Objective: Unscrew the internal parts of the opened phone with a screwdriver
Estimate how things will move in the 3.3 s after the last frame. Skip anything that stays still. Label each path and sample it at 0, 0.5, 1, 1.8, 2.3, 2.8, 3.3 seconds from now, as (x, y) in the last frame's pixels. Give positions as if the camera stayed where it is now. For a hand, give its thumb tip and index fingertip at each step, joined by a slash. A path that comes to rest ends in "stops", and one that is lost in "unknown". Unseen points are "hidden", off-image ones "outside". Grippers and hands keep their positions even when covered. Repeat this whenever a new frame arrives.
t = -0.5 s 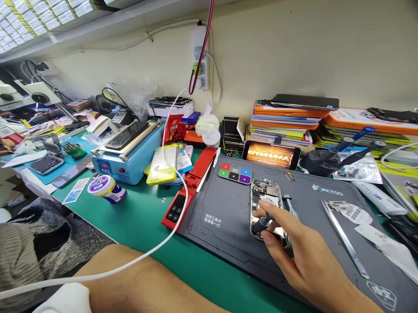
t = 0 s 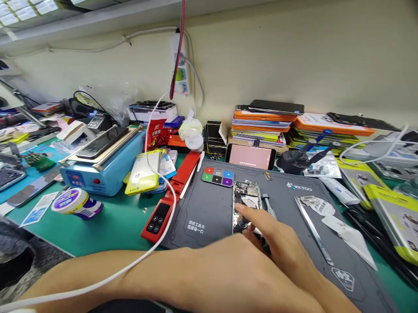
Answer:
left hand: outside (234, 186)/(218, 201) (230, 203)/(223, 207) (230, 207)/(220, 211) stops
right hand: (251, 231)/(239, 206) (253, 238)/(238, 213) (257, 239)/(240, 215) (249, 236)/(240, 211) (261, 237)/(244, 210) (246, 235)/(242, 209) (245, 234)/(243, 210)

